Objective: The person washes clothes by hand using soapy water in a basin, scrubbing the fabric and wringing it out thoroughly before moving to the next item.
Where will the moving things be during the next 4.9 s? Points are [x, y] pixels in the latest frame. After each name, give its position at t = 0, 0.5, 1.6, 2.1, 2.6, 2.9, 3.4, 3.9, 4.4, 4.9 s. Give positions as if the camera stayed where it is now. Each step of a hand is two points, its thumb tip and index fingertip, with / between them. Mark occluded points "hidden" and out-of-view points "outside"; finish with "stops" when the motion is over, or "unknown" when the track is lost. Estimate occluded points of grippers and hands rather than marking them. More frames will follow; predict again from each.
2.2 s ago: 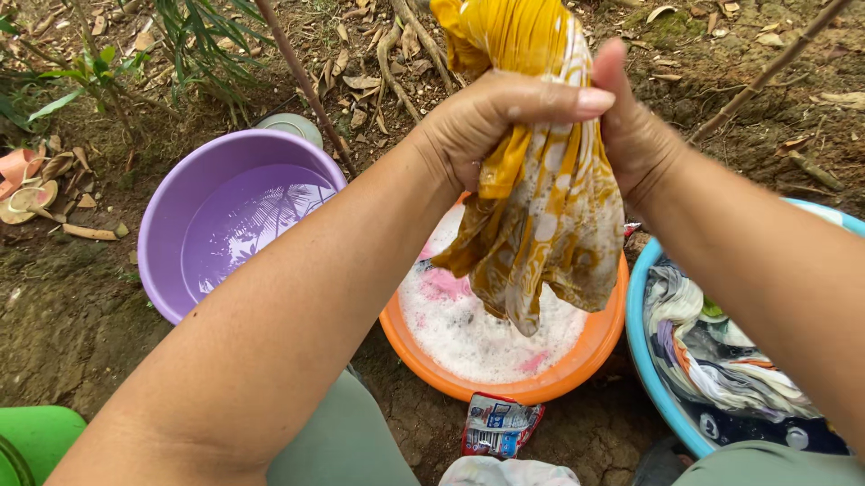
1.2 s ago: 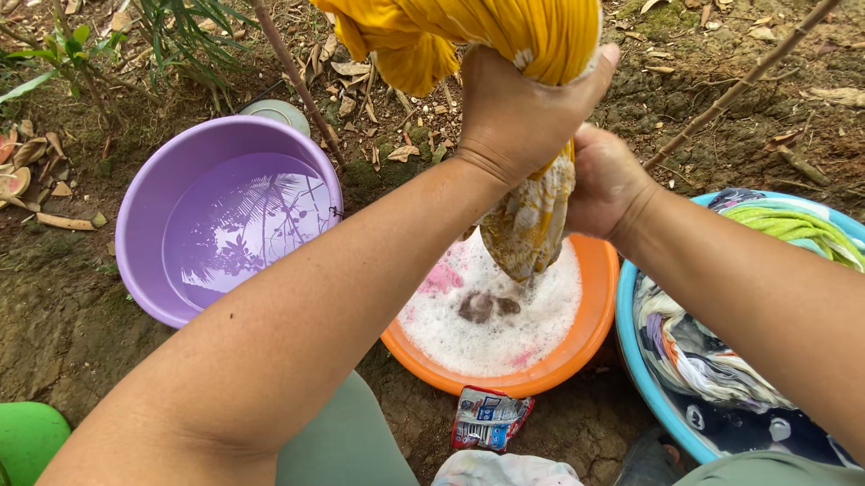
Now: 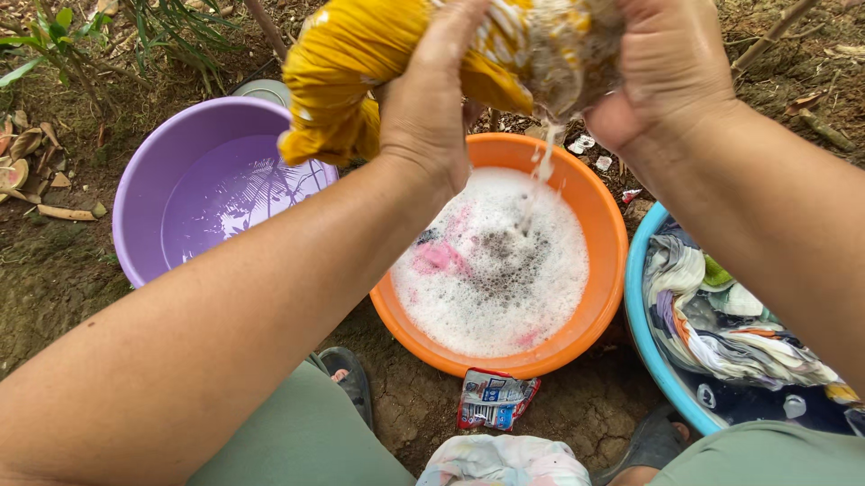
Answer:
yellow patterned cloth: [453, 47] [500, 111] [597, 142] [613, 132] [610, 142] [611, 142] [529, 109] [505, 135] [559, 155] [693, 167]
left hand: outside [480, 18]/[532, 41] [570, 140]/[566, 121] [558, 156]/[558, 125] [554, 172]/[555, 147] [555, 173]/[556, 145] [521, 163]/[498, 113] [510, 172]/[491, 117] [562, 204]/[545, 132] [725, 212]/[704, 134]
right hand: outside [491, 126]/[487, 88] [464, 232]/[464, 211] [480, 227]/[478, 212] [484, 243]/[477, 228] [481, 244]/[471, 229] [496, 250]/[492, 239] [524, 172]/[543, 138] [586, 179]/[581, 81] [772, 171]/[769, 104]

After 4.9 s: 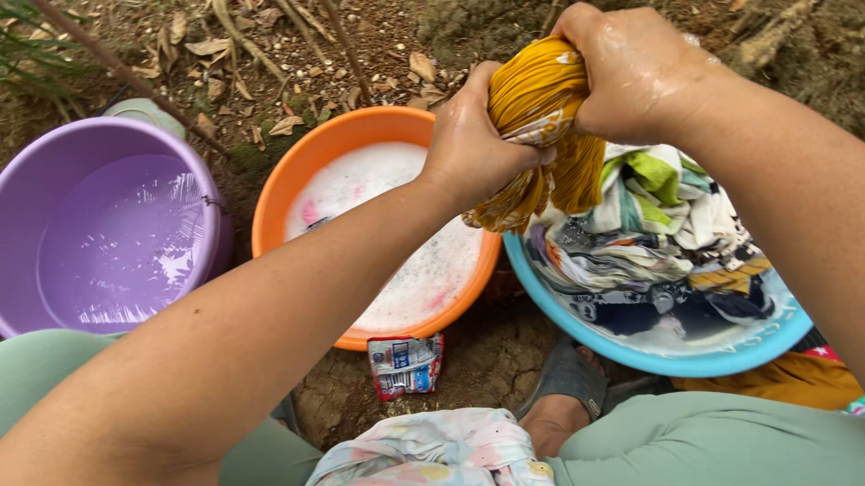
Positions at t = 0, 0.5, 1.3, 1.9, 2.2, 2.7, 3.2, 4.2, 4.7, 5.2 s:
yellow patterned cloth: [541, 115] [674, 111] [642, 166] [554, 172] stops
pink garment with dark band: [312, 216] [312, 216] [312, 216] [312, 216] [312, 216] [312, 216] [335, 219] [350, 188] [406, 218] [415, 239]
left hand: [551, 153]/[516, 85] [708, 134]/[644, 34] [653, 143]/[646, 103] [532, 193]/[530, 181] [436, 194]/[428, 194] [379, 266]/[379, 238] [394, 293]/[384, 282] [379, 190]/[392, 212] [414, 235]/[405, 240] [394, 260]/[379, 270]
right hand: [584, 107]/[566, 46] [714, 113]/[734, 42] [665, 134]/[673, 91] [544, 202]/[537, 166] [484, 235]/[473, 204] [411, 288]/[397, 253] [438, 254]/[443, 253] [358, 201]/[369, 214] [438, 226]/[449, 189] [434, 237]/[440, 233]

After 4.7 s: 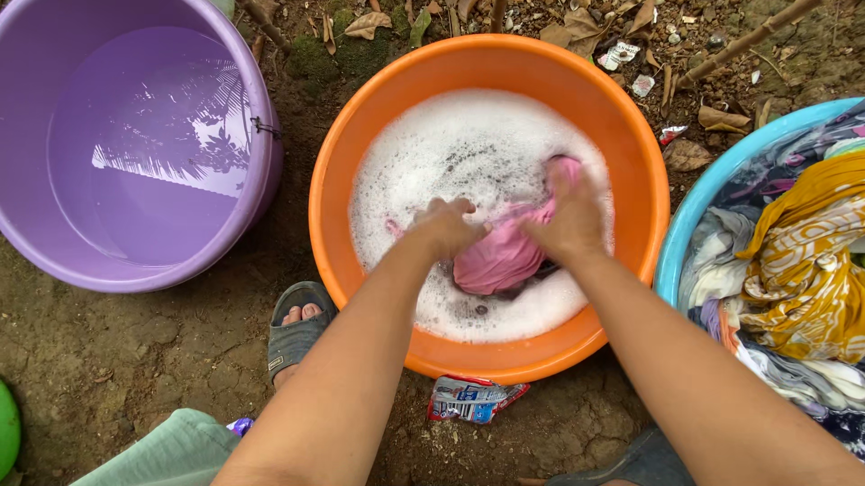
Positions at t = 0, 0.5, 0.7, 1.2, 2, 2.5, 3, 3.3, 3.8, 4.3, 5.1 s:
pink garment with dark band: [507, 250] [504, 272] [508, 272] [480, 235] [502, 202] [476, 225] [503, 218] [516, 229] [556, 228] [538, 250] [492, 205]
left hand: [492, 238]/[474, 232] [452, 251]/[428, 250] [445, 227]/[425, 245] [452, 195]/[470, 212] [472, 256]/[462, 230] [454, 197]/[472, 219] [476, 176]/[492, 198] [492, 196]/[477, 222] [457, 257]/[450, 263] [451, 225]/[470, 251] [413, 149]/[412, 154]
right hand: [522, 226]/[551, 176] [512, 236]/[518, 226] [512, 208]/[521, 202] [420, 260]/[431, 250] [500, 274]/[501, 223] [440, 266]/[443, 242] [521, 208]/[523, 209] [562, 202]/[574, 176] [497, 285]/[485, 238] [469, 239]/[483, 220] [561, 164]/[572, 153]

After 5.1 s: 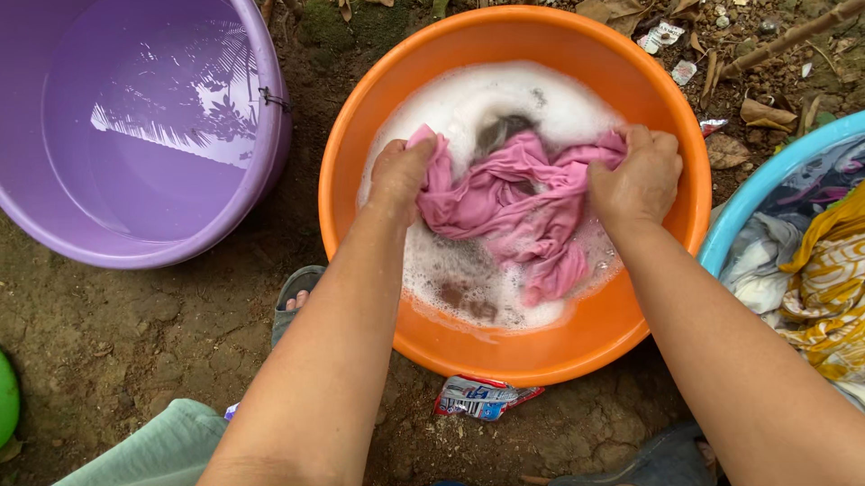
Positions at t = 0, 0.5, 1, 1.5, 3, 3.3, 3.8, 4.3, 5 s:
pink garment with dark band: [516, 203] [495, 227] [491, 249] [518, 226] [493, 218] [530, 200] [493, 193] [485, 224] [553, 131]
left hand: [436, 138]/[434, 143] [483, 277]/[463, 260] [476, 179]/[490, 196] [507, 145]/[483, 157] [482, 185]/[518, 203] [533, 129]/[546, 170] [474, 201]/[455, 152] [465, 300]/[466, 255] [489, 97]/[497, 24]
right hand: [594, 161]/[607, 149] [540, 284]/[533, 267] [403, 283]/[414, 283] [560, 151]/[572, 172] [419, 265]/[451, 268] [556, 139]/[566, 150] [566, 194]/[561, 167] [530, 287]/[528, 252] [631, 131]/[611, 90]

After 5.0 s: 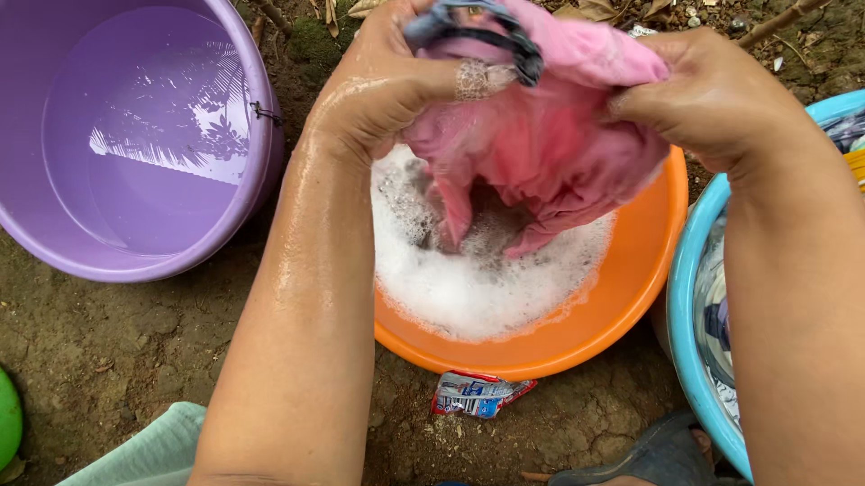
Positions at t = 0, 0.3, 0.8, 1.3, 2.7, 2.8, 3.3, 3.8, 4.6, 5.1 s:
pink garment with dark band: [534, 121] [493, 190] [464, 208] [553, 143] [492, 229] [494, 225] [498, 230] [509, 177] [485, 170] [496, 188]
left hand: [471, 91]/[475, 21] [486, 235]/[487, 202] [477, 291]/[483, 262] [601, 113]/[604, 71] [454, 243]/[417, 229] [453, 243]/[404, 224] [439, 233]/[427, 235] [495, 133]/[506, 150] [474, 174]/[455, 139] [452, 164]/[445, 178]
right hand: [608, 119]/[588, 82] [539, 215]/[526, 187] [528, 296]/[514, 265] [507, 236]/[502, 191] [531, 251]/[543, 239] [505, 239]/[509, 215] [516, 253]/[525, 251] [534, 117]/[516, 119] [555, 204]/[566, 167] [552, 184]/[558, 163]

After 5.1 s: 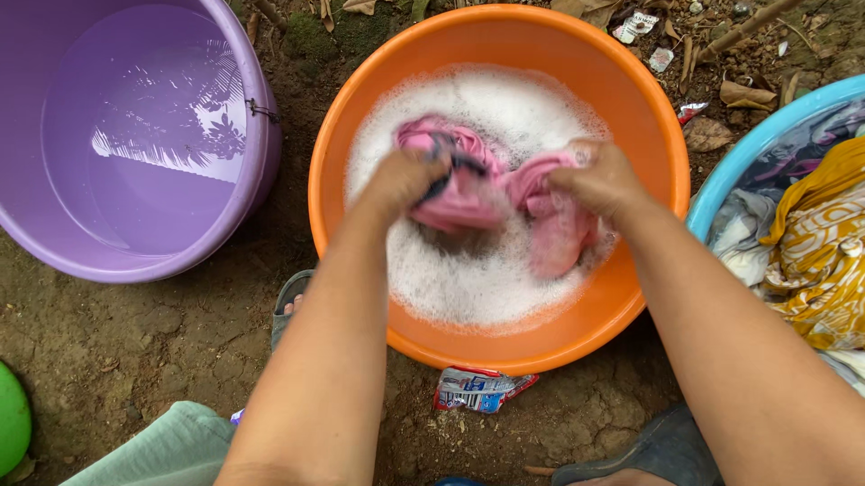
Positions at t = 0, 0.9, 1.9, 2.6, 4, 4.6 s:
pink garment with dark band: [493, 189] [510, 165] [530, 142] [494, 180] [490, 194] [498, 230]
left hand: [448, 165]/[442, 179] [514, 213]/[503, 184] [450, 138]/[463, 122] [456, 279]/[469, 255] [490, 260]/[482, 259] [505, 197]/[512, 195]
right hand: [549, 185]/[556, 164] [552, 206]/[555, 184] [670, 24]/[683, 46] [532, 283]/[511, 249] [521, 272]/[519, 226] [516, 235]/[505, 193]

